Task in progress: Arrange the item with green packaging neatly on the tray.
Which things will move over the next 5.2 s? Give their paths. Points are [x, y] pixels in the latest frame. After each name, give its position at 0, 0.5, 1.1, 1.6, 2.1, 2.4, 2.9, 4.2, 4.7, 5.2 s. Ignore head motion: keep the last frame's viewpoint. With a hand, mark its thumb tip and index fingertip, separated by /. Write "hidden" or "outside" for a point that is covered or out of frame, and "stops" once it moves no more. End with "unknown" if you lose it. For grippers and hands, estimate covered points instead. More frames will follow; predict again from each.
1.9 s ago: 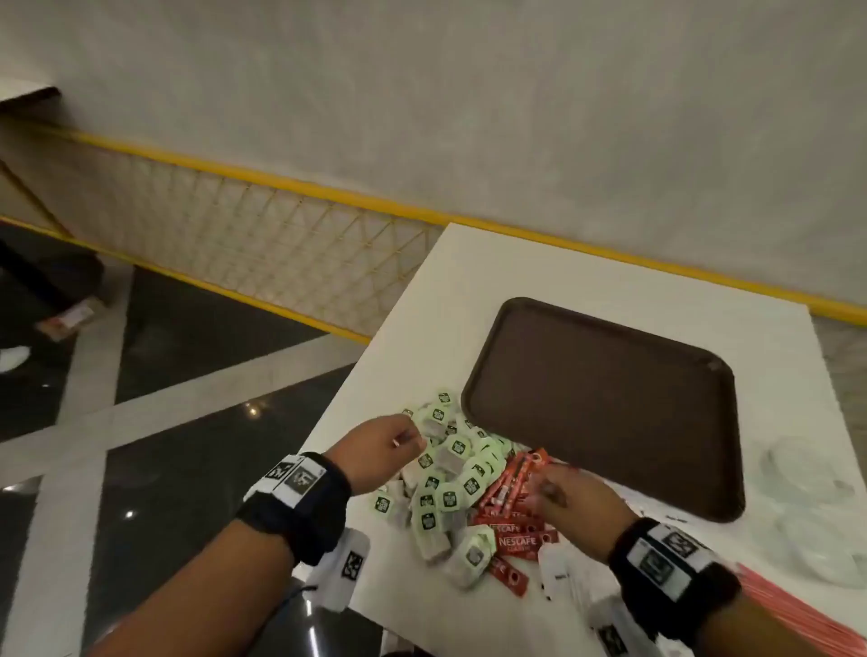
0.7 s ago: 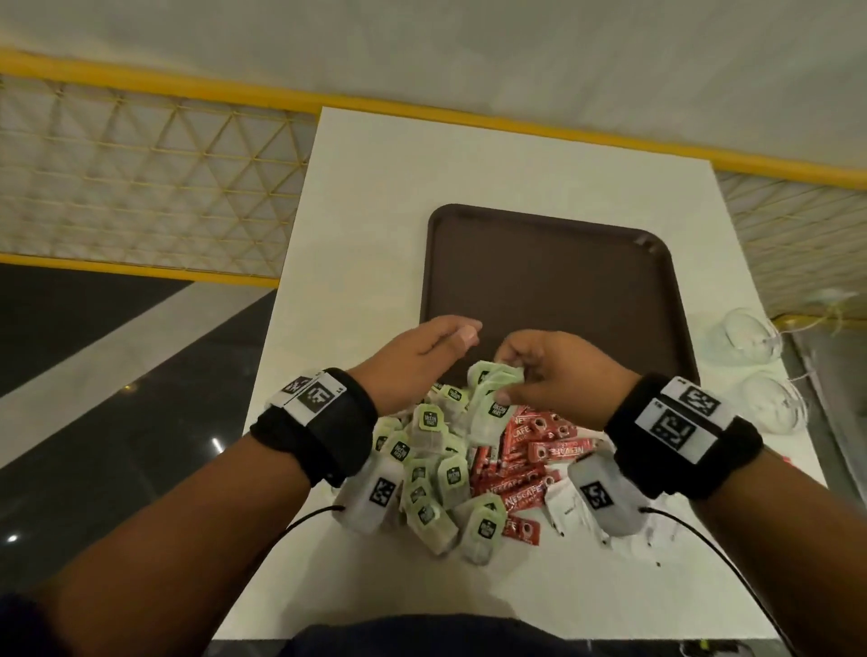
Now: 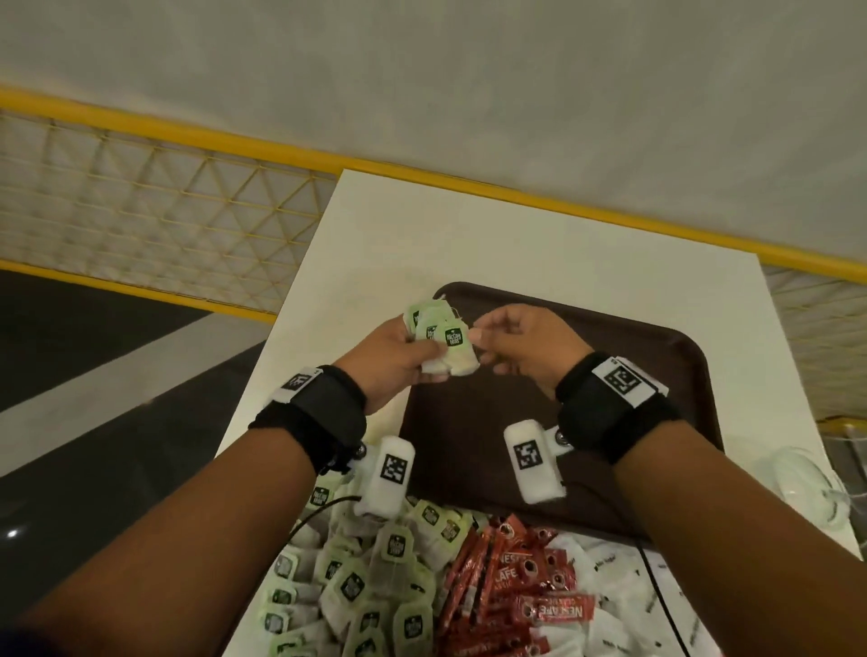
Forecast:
green-tagged tea bag: [458, 347] [463, 300] [458, 302] [461, 291] stops
green-tagged tea bag: hidden [421, 312] [430, 310] [459, 308] [453, 300] stops
green-tagged tea bag: hidden hidden hidden [422, 312] [433, 314] [453, 310] [448, 319] [448, 308] stops
green-tagged tea bag: hidden hidden hidden hidden [414, 305] [419, 308] [418, 313] [446, 316] stops
green-tagged tea bag: hidden hidden hidden hidden [402, 300] [403, 296] [398, 306] [442, 333] stops
left hand: [446, 347]/[457, 328] [426, 304]/[432, 296] [428, 310]/[434, 301] [418, 312]/[433, 309] [432, 313]/[439, 303] [421, 306]/[431, 304] [412, 314]/[421, 314] [424, 322]/[419, 323] [439, 333]/[430, 320] [435, 328]/[427, 318]
right hand: [471, 335]/[474, 331] [470, 301]/[472, 301] [469, 289]/[473, 303] [464, 317]/[465, 316] [451, 296]/[456, 308] [458, 316]/[460, 317] [459, 315]/[468, 320] [448, 335]/[454, 337] [463, 311]/[463, 310] [472, 306]/[473, 304]

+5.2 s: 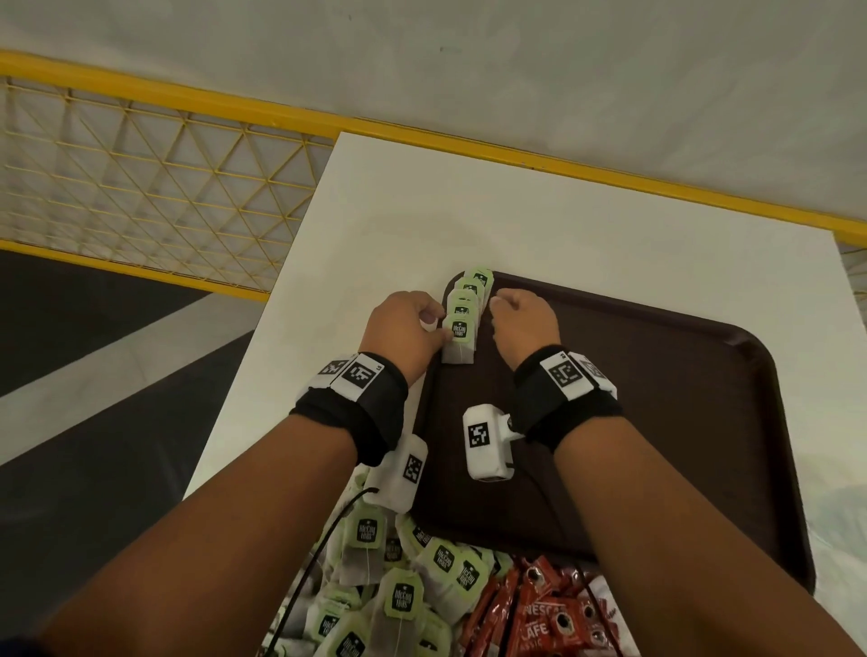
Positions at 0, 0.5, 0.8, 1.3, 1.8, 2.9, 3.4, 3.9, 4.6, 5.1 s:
green-tagged tea bag: hidden hidden hidden hidden [397, 490] [466, 396] [455, 360] stops
green-tagged tea bag: hidden hidden hidden hidden [370, 567] [378, 484] [396, 443] [398, 426] [431, 415] [458, 374]
left hand: [449, 327]/[440, 314] [400, 436]/[392, 434] [376, 542]/[366, 454] [363, 531]/[345, 520] [407, 481]/[404, 466] [376, 408]/[385, 395] [386, 374]/[393, 365] [378, 358]/[382, 354] [366, 353]/[368, 348] [358, 354]/[361, 348]
right hand: [494, 298]/[493, 294] [445, 487]/[445, 485] [406, 560]/[406, 553] [424, 547]/[421, 548] [420, 473]/[424, 468] [470, 402]/[474, 396] [460, 362]/[473, 363] [393, 433]/[412, 407] [440, 414]/[451, 406] [464, 380]/[471, 380]

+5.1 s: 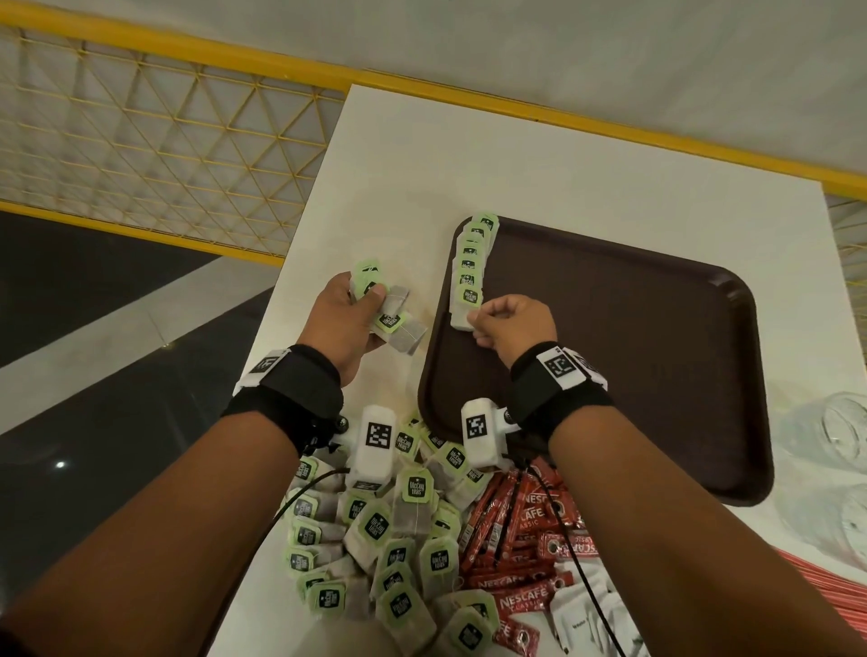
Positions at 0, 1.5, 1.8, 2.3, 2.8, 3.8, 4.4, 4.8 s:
green-tagged tea bag: [398, 331] [462, 321] [460, 318] [459, 317] [462, 308] [462, 308] [462, 308] hidden
green-tagged tea bag: hidden [408, 329] [408, 335] [409, 336] [423, 335] [456, 334] [458, 318] [458, 318]
green-tagged tea bag: hidden hidden hidden [407, 365] [416, 365] [408, 355] [451, 348] [455, 342]
green-tagged tea bag: hidden [381, 299] [381, 305] [381, 314] [396, 319] [375, 328] [374, 332] [364, 333]
left hand: [377, 285]/[379, 282] [401, 313]/[393, 300] [401, 314]/[393, 305] [403, 322]/[398, 314] [422, 322]/[417, 317] [405, 341]/[404, 328] [405, 339]/[400, 332] [395, 342]/[387, 335]
right hand: [471, 313]/[478, 314] [465, 321]/[469, 329] [464, 319]/[471, 332] [462, 316]/[476, 319] [427, 336]/[440, 336] [462, 322]/[470, 330] [459, 343]/[462, 343] [455, 345]/[475, 334]

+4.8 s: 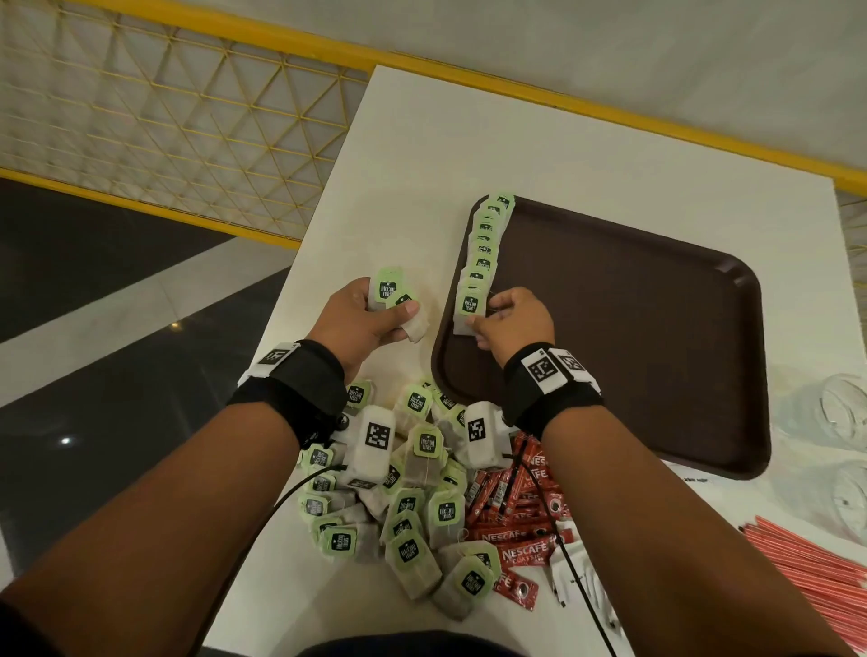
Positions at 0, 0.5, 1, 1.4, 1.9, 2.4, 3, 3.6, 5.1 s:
green-tagged tea bag: [469, 312] [468, 302] [468, 289] hidden hidden hidden hidden hidden hidden
green-tagged tea bag: [409, 314] [411, 312] [439, 311] [467, 307] [469, 290] [469, 290] hidden hidden hidden
green-tagged tea bag: [386, 290] [387, 288] [421, 285] [413, 298] [428, 307] [459, 318] [468, 309] stops
green-tagged tea bag: hidden hidden hidden hidden [407, 291] [413, 299] [449, 318] [463, 340] [463, 338]
left hand: [413, 305]/[404, 301] [412, 302]/[404, 299] [449, 303]/[442, 294] [407, 302]/[418, 302] [424, 304]/[421, 303] [405, 295]/[412, 309] [442, 311]/[433, 315] [442, 359]/[439, 345] [420, 415]/[411, 379]
right hand: [468, 315]/[488, 305] [478, 284]/[495, 276] [447, 313]/[453, 311] [467, 314]/[475, 316] [439, 308]/[447, 313] [463, 326]/[472, 326] [464, 318]/[460, 323] [462, 348]/[478, 341] [460, 431]/[475, 413]

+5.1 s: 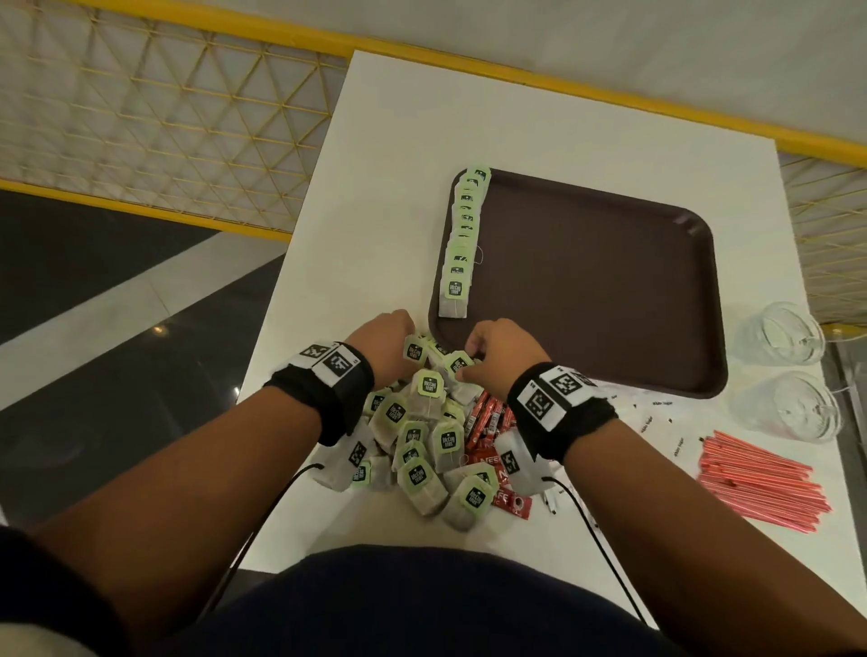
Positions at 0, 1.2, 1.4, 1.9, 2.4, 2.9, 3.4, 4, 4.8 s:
green-tagged tea bag: [459, 367] [478, 320] [461, 313] [455, 307] [456, 287] [456, 287] hidden hidden hidden
green-tagged tea bag: hidden [428, 346] [415, 327] [427, 312] [460, 314] [457, 315] [456, 293] stops
green-tagged tea bag: [415, 352] [407, 338] [395, 329] [407, 320] [419, 318] [418, 314] [461, 319] stops
left hand: [420, 363]/[409, 334] [419, 344]/[416, 333] [408, 327]/[405, 313] [419, 310]/[417, 296] [409, 307]/[421, 300] [418, 296]/[418, 283] [456, 297]/[450, 287] [429, 325]/[429, 303] [428, 294]/[443, 291]
right hand: [456, 373]/[468, 356] [488, 312]/[484, 311] [467, 300]/[470, 301] [461, 279]/[475, 286] [469, 311]/[471, 309] [463, 308]/[472, 311] [467, 325]/[473, 324] [458, 332]/[473, 319] [480, 305]/[468, 312]

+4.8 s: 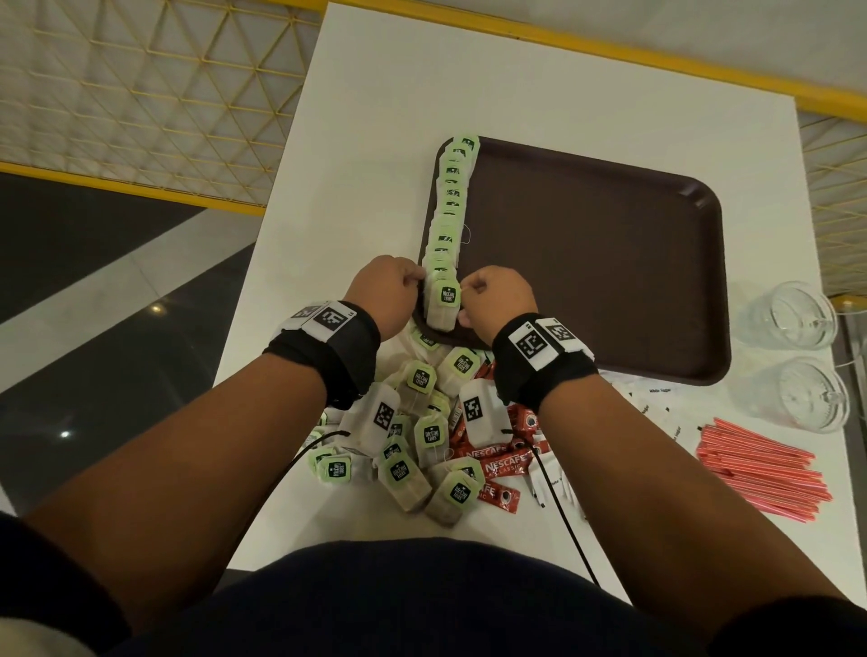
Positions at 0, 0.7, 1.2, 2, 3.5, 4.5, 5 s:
green-tagged tea bag: hidden hidden hidden [436, 275] [471, 140] [488, 150] [491, 135]
bunch of green-tagged tea bags: hidden [416, 386] [412, 379] [417, 271] [440, 161] [429, 154] [452, 153]
left hand: [409, 278]/[427, 275] [407, 319]/[395, 325] [419, 400]/[420, 369] [435, 258]/[438, 255] [460, 151]/[462, 151] [432, 155]/[441, 147] [463, 150]/[464, 152]
right hand: [466, 289]/[453, 296] [463, 317]/[472, 325] [439, 353]/[452, 360] [452, 274]/[455, 277] [477, 156]/[479, 157] [499, 141]/[505, 158] [463, 165]/[472, 165]

